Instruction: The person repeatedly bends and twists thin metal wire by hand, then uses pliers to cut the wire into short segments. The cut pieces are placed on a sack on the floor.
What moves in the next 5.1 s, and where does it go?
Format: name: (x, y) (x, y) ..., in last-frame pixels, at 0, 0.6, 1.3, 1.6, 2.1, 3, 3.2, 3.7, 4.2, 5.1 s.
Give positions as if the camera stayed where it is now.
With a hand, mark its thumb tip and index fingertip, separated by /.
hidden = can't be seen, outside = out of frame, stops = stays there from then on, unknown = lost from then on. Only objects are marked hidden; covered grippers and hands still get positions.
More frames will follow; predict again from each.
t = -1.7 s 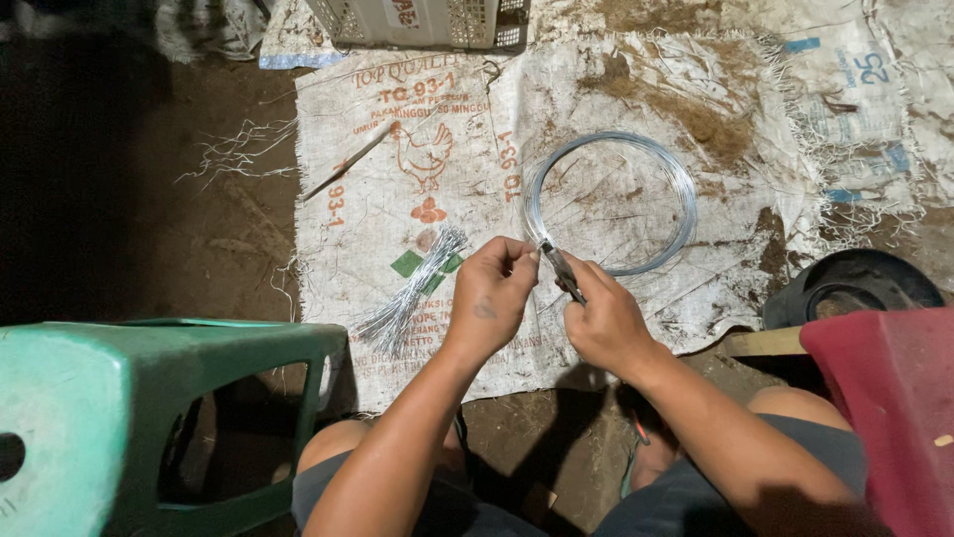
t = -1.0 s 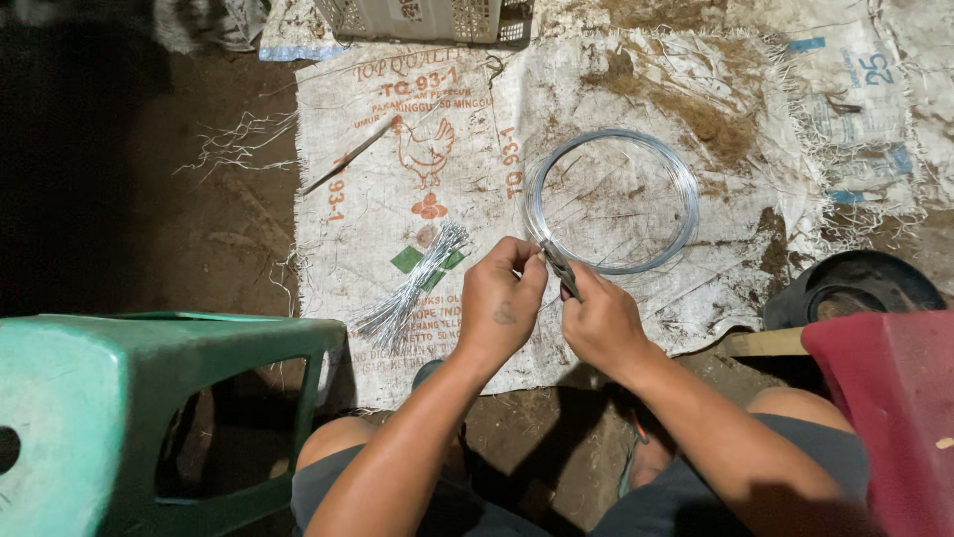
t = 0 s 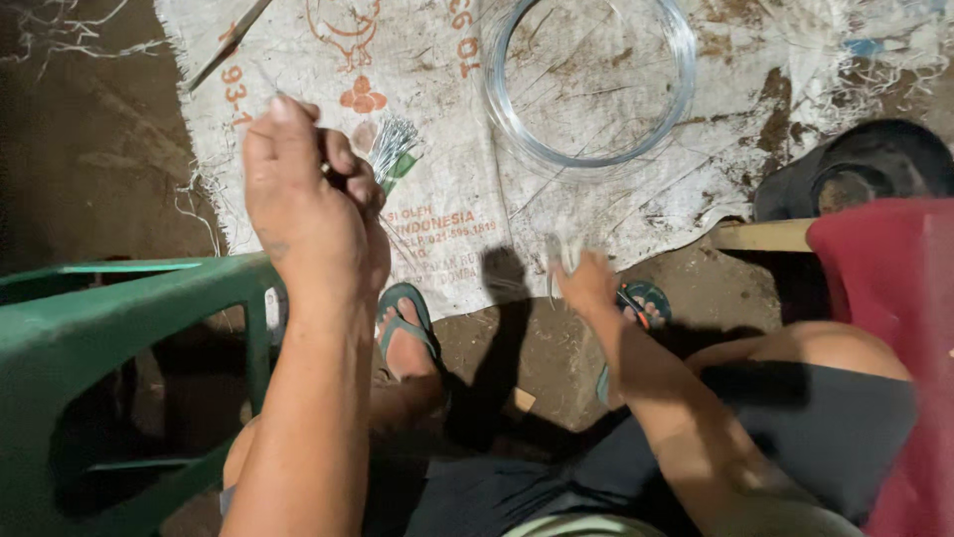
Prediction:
orange and black wire cutters: (634, 307) (617, 259) (507, 337) (524, 303) (549, 285) (490, 347) (493, 349) stops
thin folded wire strand: (279, 95) (201, 49) (400, 224) (425, 186) (219, 113) (220, 125) (221, 126) (224, 127) (224, 130) (207, 132)
left hand: (270, 104)/(304, 124) (199, 59)/(223, 43) (248, 83)/(292, 83) (361, 118)/(403, 109) (204, 122)/(253, 111) (181, 102)/(237, 89) (182, 104)/(236, 92) (182, 107)/(239, 93) (179, 107)/(233, 93) (158, 117)/(218, 106)
right hand: (555, 265)/(581, 256) (607, 244)/(615, 242) (487, 339)/(459, 298) (489, 295)/(474, 253) (538, 295)/(505, 241) (502, 368)/(462, 325) (500, 368)/(461, 327) (505, 368)/(464, 332) (504, 368)/(466, 332) (508, 366)/(477, 339)

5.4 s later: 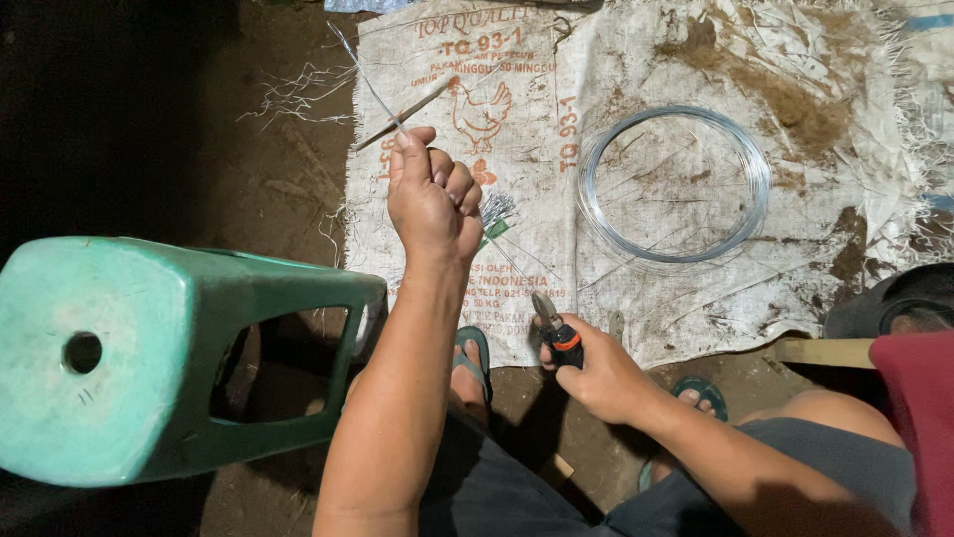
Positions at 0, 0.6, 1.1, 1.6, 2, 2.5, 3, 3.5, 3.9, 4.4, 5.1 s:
orange and black wire cutters: (560, 340) (562, 330) (557, 325) (570, 318) (669, 354) (657, 328) (670, 354) (683, 382) (693, 402) stops
thin folded wire strand: (417, 149) (416, 146) (415, 144) (370, 109) (484, 144) (428, 243) hidden hidden hidden hidden hidden
thin folded wire strand: hidden hidden hidden hidden hidden hidden hidden hidden hidden (773, 151) (707, 229)
left hand: (397, 136)/(427, 138) (395, 135)/(427, 139) (401, 136)/(433, 140) (368, 120)/(398, 127) (474, 164)/(480, 161) (422, 234)/(416, 225) (448, 281)/(434, 268) (549, 259)/(543, 251) (571, 273)/(565, 265) (602, 257)/(596, 254) (552, 149)/(559, 141)
right hand: (562, 369)/(546, 348) (563, 356)/(555, 340) (546, 343)/(553, 336) (570, 337)/(580, 322) (661, 356)/(684, 358) (641, 326)/(667, 317) (637, 285)/(653, 260) (652, 266)/(649, 258) (683, 223)/(677, 213) (783, 157)/(777, 151) (766, 266)/(749, 234)

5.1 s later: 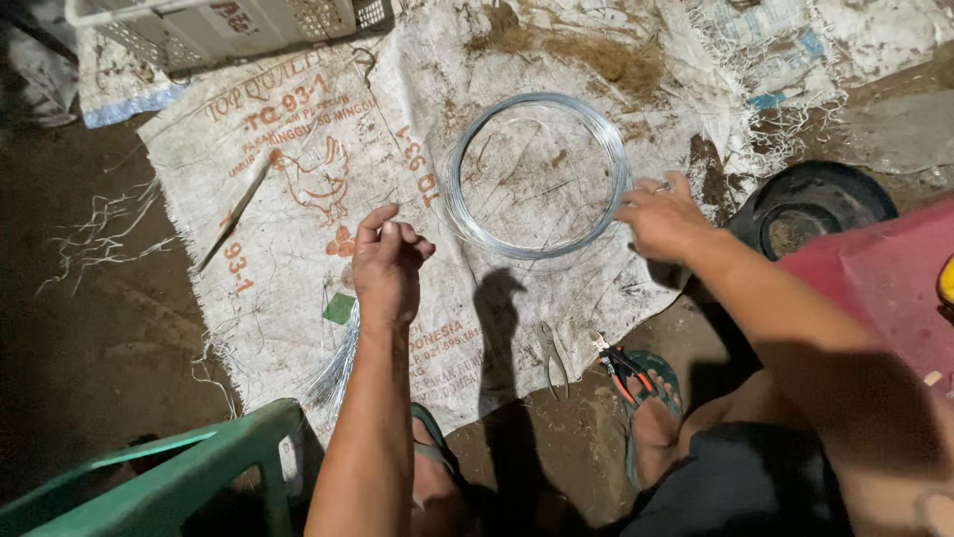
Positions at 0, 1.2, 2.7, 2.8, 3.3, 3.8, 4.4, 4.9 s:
thin folded wire strand: (574, 224) (441, 358) (540, 265) (545, 269) (640, 214) (591, 212) (452, 314) (432, 379)
left hand: (392, 223)/(396, 210) (374, 322)/(349, 288) (541, 308)/(543, 293) (561, 316)/(562, 287) (299, 304)/(290, 309) (330, 304)/(335, 292) (393, 388)/(387, 350) (367, 354)/(395, 346)
right hand: (636, 241)/(610, 215) (477, 419)/(474, 421) (559, 277)/(533, 252) (560, 273)/(543, 252) (653, 241)/(639, 237) (610, 237)/(589, 244) (465, 324)/(461, 321) (455, 403)/(455, 396)

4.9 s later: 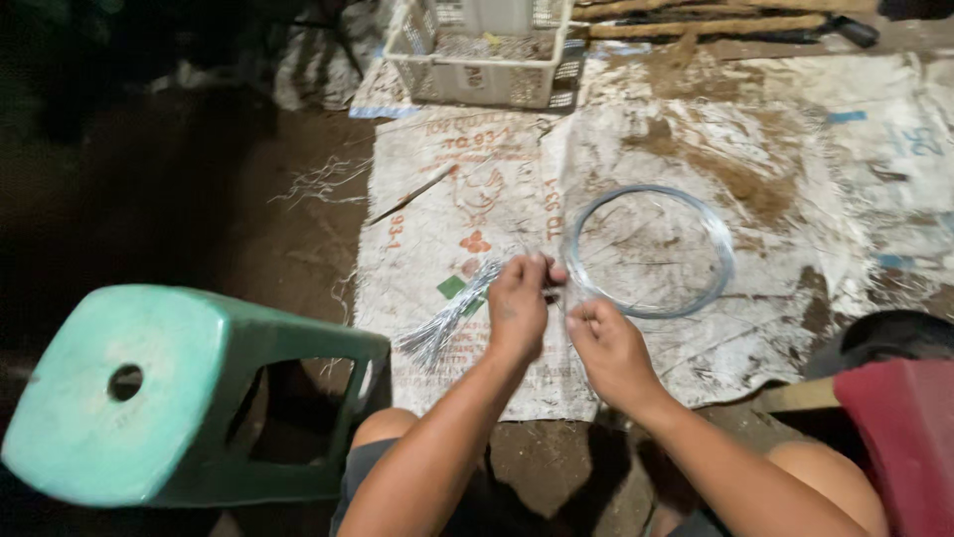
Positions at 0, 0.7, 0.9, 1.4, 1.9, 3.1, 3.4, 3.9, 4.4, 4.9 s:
thin folded wire strand: (565, 298) (529, 314) (527, 316) (530, 322) (519, 332) (582, 329) (581, 331) (582, 334) (574, 340) (551, 336)
left hand: (539, 255)/(554, 265) (480, 216)/(499, 215) (475, 214)/(495, 205) (468, 220)/(490, 212) (468, 219)/(484, 214) (575, 288)/(585, 290) (574, 290)/(587, 289) (577, 291)/(591, 294) (564, 279)/(572, 281) (505, 241)/(515, 244)
right hand: (570, 323)/(570, 324) (569, 383)/(558, 387) (567, 389)/(557, 394) (568, 392)/(559, 401) (561, 402)/(555, 410) (596, 346)/(586, 337) (593, 351)/(584, 341) (594, 350)/(589, 334) (584, 350)/(576, 346) (566, 362)/(550, 364)

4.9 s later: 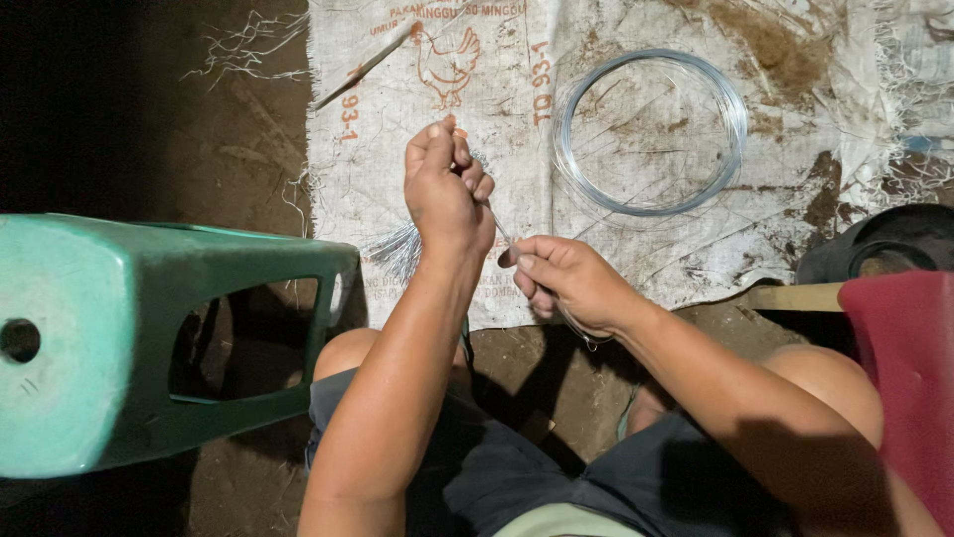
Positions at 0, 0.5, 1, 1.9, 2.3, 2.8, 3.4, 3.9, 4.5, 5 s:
thin folded wire strand: (504, 236) (503, 221) (508, 216) (502, 212) (506, 223) (507, 220) (485, 216) (461, 205) (451, 210) (436, 210)
left hand: (428, 125)/(443, 126) (442, 131)/(459, 123) (452, 134)/(470, 125) (454, 139)/(472, 134) (451, 136)/(467, 137) (453, 138)/(472, 135) (402, 117)/(416, 114) (326, 119)/(347, 111) (316, 118)/(335, 115) (301, 129)/(306, 119)
right hand: (525, 262)/(508, 267) (531, 255)/(515, 259) (535, 251)/(516, 251) (531, 250)/(519, 236) (523, 266)/(512, 239) (532, 253)/(513, 242) (531, 262)/(518, 270) (528, 249)/(516, 261) (527, 261)/(518, 254) (534, 266)/(530, 274)

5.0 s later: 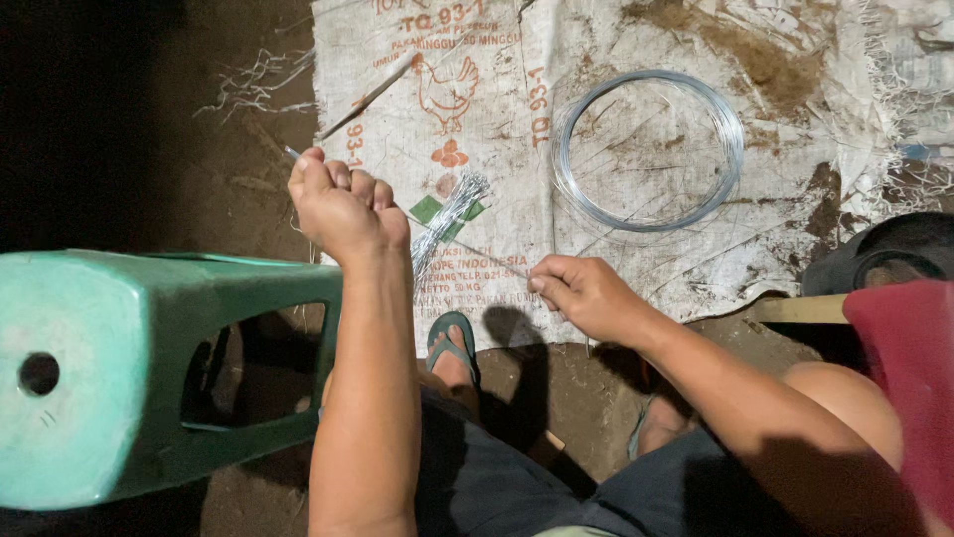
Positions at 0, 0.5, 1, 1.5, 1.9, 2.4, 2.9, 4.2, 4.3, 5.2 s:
thin folded wire strand: (440, 233) (430, 238) (520, 237) (569, 252) (574, 259) (461, 252) (484, 259) (611, 151) (595, 159) (593, 217)
left hand: (311, 161)/(315, 151) (317, 159)/(325, 150) (492, 204)/(399, 183) (542, 261)/(561, 256) (551, 271)/(567, 258) (547, 268)/(562, 263) (548, 263)/(556, 260) (440, 177)/(443, 165) (459, 190)/(461, 179) (593, 221)/(589, 220)
right hand: (536, 284)/(533, 292) (530, 300)/(526, 304) (579, 245)/(577, 250) (580, 260)/(581, 263) (586, 263)/(586, 267) (587, 267)/(586, 263) (596, 259)/(591, 254) (688, 161)/(682, 158) (698, 148)/(694, 150) (609, 227)/(609, 218)

